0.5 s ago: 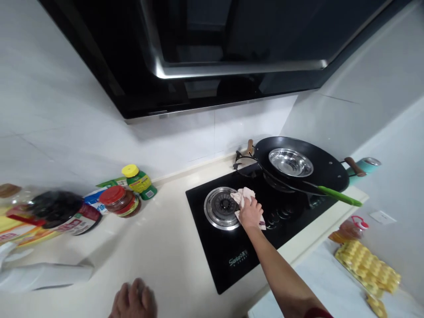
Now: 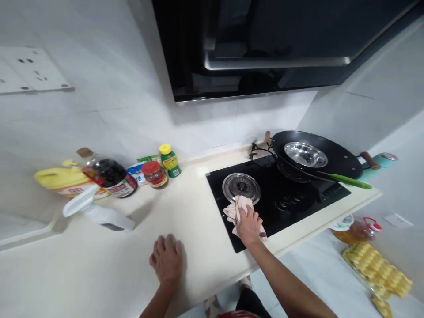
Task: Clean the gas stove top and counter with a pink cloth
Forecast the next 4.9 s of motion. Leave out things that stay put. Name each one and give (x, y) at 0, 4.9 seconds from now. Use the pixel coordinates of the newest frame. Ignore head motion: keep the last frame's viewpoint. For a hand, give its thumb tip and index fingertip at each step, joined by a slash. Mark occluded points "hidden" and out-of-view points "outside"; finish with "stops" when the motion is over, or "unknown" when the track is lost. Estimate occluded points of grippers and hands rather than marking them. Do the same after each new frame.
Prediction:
pink cloth: (242, 216) (322, 192)
right hand: (239, 219)/(240, 208) (320, 195)/(322, 190)

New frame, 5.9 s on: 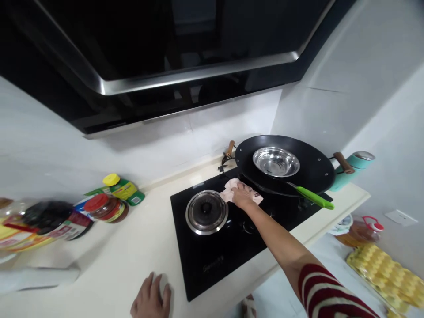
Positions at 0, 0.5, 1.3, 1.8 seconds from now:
pink cloth: (238, 191) (214, 273) (210, 302) (222, 299)
left hand: (163, 286)/(161, 277) (164, 287)/(161, 278) (165, 295)/(163, 283) (243, 314)/(225, 277)
right hand: (236, 199)/(232, 192) (216, 289)/(208, 272) (223, 317)/(209, 300) (266, 251)/(261, 248)

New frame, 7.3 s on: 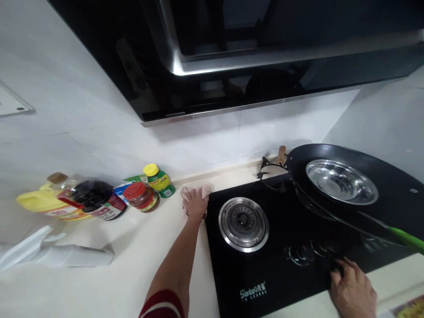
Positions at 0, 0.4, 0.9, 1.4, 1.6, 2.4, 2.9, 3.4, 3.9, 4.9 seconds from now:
pink cloth: (213, 272) (217, 266) (202, 213) (225, 189) (235, 187) (275, 235) (226, 261) (213, 218) (225, 195) (279, 226)

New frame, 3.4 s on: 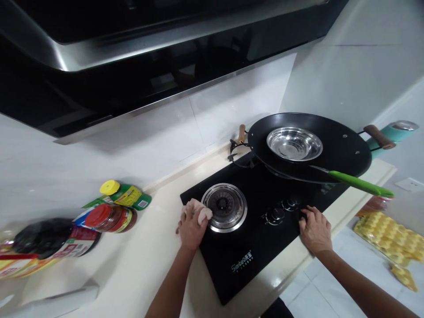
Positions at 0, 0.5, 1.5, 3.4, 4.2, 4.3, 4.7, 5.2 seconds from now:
pink cloth: (195, 215) (202, 189) (253, 201) hidden (253, 194) (255, 192) (269, 190) (258, 214)
left hand: (204, 217)/(202, 207) (215, 187)/(209, 181) (259, 221)/(258, 220) unknown

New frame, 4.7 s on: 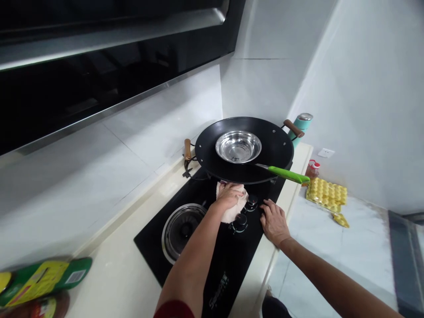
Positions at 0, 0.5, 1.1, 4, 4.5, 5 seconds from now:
pink cloth: (231, 200) (224, 231) (229, 276) (277, 243) (232, 208) (260, 225)
left hand: (245, 198)/(243, 193) (229, 229)/(237, 217) (215, 311)/(208, 286) unknown
right hand: (263, 214)/(259, 207) (264, 215)/(261, 208) (264, 227)/(260, 218) (270, 230)/(258, 225) (228, 216)/(222, 204) (273, 237)/(254, 226)

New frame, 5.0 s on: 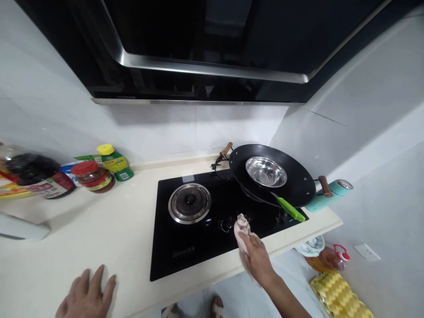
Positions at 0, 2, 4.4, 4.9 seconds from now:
pink cloth: (243, 237) (175, 264) (315, 240) (288, 241)
right hand: (248, 254)/(238, 234) (185, 265)/(177, 251) (323, 231)/(319, 226) unknown

